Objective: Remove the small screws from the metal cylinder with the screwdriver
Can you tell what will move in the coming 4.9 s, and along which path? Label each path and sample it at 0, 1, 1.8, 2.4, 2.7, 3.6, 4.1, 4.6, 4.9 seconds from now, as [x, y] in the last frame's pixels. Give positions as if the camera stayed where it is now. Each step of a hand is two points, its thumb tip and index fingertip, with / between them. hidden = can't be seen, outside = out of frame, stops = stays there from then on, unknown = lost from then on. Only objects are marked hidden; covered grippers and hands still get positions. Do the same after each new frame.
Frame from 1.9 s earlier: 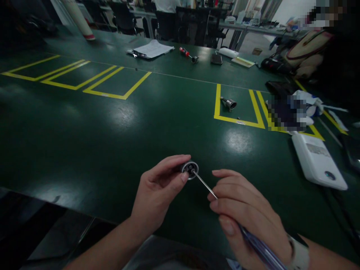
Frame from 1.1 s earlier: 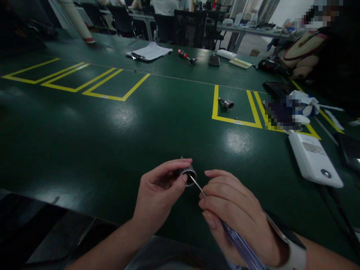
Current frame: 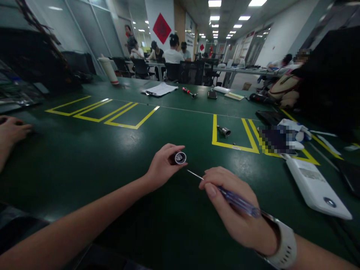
metal cylinder: [179, 158] [182, 150] [183, 152] [182, 151] [184, 155] [183, 154] [183, 154] [182, 152] [181, 151]
purple-handled screwdriver: [228, 195] [198, 163] [203, 163] [203, 164] [200, 165] [200, 156] stops
left hand: [187, 165]/[186, 150] [185, 150]/[184, 152] [185, 152]/[185, 154] [185, 152]/[184, 153] [186, 154]/[184, 156] [187, 154]/[186, 156] [187, 155]/[186, 157] [184, 153]/[184, 155] [185, 152]/[183, 153]
right hand: [208, 187]/[201, 190] [191, 162]/[186, 158] [194, 160]/[190, 159] [195, 161]/[190, 159] [193, 163]/[187, 162] [199, 154]/[193, 155] [200, 152]/[197, 154] stops

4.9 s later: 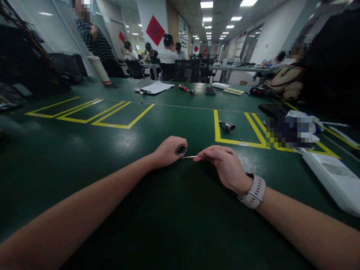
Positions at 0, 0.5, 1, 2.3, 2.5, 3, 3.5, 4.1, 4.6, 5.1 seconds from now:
purple-handled screwdriver: [204, 157] [209, 158] [213, 158] [206, 185] [210, 180] [200, 161] [205, 157] [205, 154] [209, 154] [204, 160]
right hand: [206, 152]/[202, 154] [208, 153]/[202, 157] [209, 154]/[203, 160] [204, 194]/[196, 191] [201, 181]/[196, 177] [188, 159]/[185, 161] [197, 154]/[193, 158] [200, 150]/[197, 153] [205, 149]/[204, 153] [194, 159]/[189, 160]

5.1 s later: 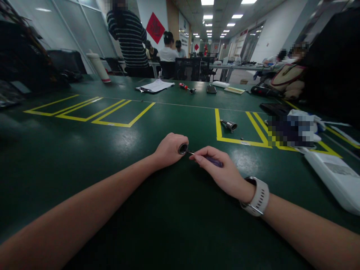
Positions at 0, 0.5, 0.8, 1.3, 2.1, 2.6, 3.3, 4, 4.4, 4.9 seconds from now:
metal cylinder: [183, 149] [184, 151] [184, 152] [183, 149] [169, 130] [183, 151] [191, 164] [199, 176] [198, 179] [198, 179]
purple-handled screwdriver: [207, 159] [209, 157] [209, 152] [213, 151] [197, 213] [241, 182] [236, 216] [240, 221] [238, 228] [238, 229]
small screw: [188, 152] [188, 152] [188, 152] [188, 152] [188, 152] [188, 152] [200, 191] [203, 177] hidden hidden
left hand: [185, 149]/[184, 151] [187, 150]/[185, 153] [185, 150]/[185, 154] [183, 147]/[183, 151] [176, 132]/[172, 127] [189, 154]/[188, 141] [192, 170]/[196, 155] [203, 181]/[205, 168] [203, 179]/[207, 171] [203, 180]/[207, 170]
right hand: [196, 158]/[191, 159] [199, 155]/[194, 157] [205, 148]/[202, 152] [210, 145]/[208, 151] [192, 223]/[175, 211] [232, 172]/[226, 187] [217, 208]/[212, 215] [219, 212]/[213, 207] [217, 215]/[212, 212] [217, 216]/[212, 214]

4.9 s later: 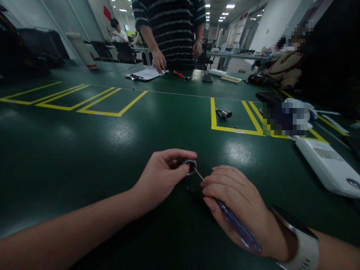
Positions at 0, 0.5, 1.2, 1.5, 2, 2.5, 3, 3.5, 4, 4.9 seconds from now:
metal cylinder: [188, 166] [185, 160] [185, 146] [187, 151] [193, 161] [191, 167] [184, 147] [182, 140] [191, 154] [193, 169]
purple-handled screwdriver: [227, 211] [250, 190] [236, 194] [237, 196] [236, 206] [233, 211] [230, 177] [227, 186] [251, 204] [236, 213]
small screw: [192, 191] [192, 191] [199, 189] [198, 177] [199, 163] hidden hidden hidden hidden hidden
small screw: [187, 188] [187, 188] [187, 188] [187, 188] [187, 188] [187, 188] [187, 188] [189, 189] [199, 161] hidden
left hand: [193, 166]/[198, 157] [190, 159]/[192, 150] [190, 149]/[188, 137] [192, 156]/[188, 140] [198, 165]/[198, 152] [195, 165]/[199, 157] [190, 154]/[186, 138] [181, 144]/[182, 133] [194, 158]/[192, 143] [197, 169]/[196, 164]
right hand: [206, 200]/[201, 198] [224, 181]/[218, 191] [215, 185]/[217, 203] [218, 186]/[214, 196] [215, 195]/[209, 193] [210, 199]/[205, 198] [219, 173]/[215, 185] [210, 182]/[210, 199] [226, 192]/[219, 194] [213, 200]/[208, 202]

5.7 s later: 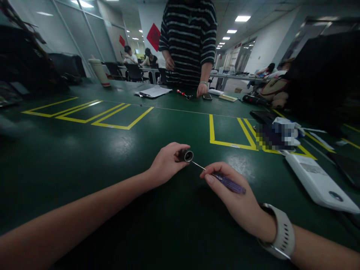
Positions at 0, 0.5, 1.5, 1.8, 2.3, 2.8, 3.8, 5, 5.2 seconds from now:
metal cylinder: [186, 155] [179, 149] [182, 159] [182, 161] [182, 161] [183, 160] [182, 156] [183, 161] [182, 159]
purple-handled screwdriver: [222, 179] [213, 165] [210, 167] [210, 167] [209, 165] [208, 165] [210, 172] [209, 167] [208, 164]
left hand: [189, 163]/[191, 149] [189, 153]/[182, 149] [186, 158]/[184, 161] [185, 159]/[185, 163] [184, 158]/[185, 162] [184, 157]/[185, 162] [185, 156]/[184, 159] [185, 160]/[185, 163] [185, 160]/[185, 163]
right hand: [207, 176]/[203, 176] [205, 164]/[194, 163] [201, 164]/[195, 164] [202, 164]/[196, 165] [202, 162]/[196, 164] [207, 161]/[202, 164] [204, 169]/[198, 177] [202, 164]/[195, 166] [205, 162]/[198, 164]

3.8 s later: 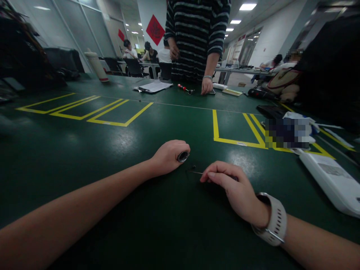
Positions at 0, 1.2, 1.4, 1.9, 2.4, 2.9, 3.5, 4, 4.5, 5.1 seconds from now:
purple-handled screwdriver: [217, 176] [216, 170] [214, 166] [216, 166] [217, 169] [220, 180] [221, 179] [210, 179] [212, 175] [216, 167]
small screw: hidden hidden hidden hidden hidden [191, 171] [183, 179] stops
right hand: [209, 173]/[202, 181] [206, 166]/[198, 169] [210, 164]/[202, 166] [211, 162]/[203, 166] [218, 165]/[213, 171] [213, 178]/[212, 191] [213, 176]/[207, 185] [200, 178]/[193, 180] [203, 173]/[196, 176] [209, 164]/[201, 168]

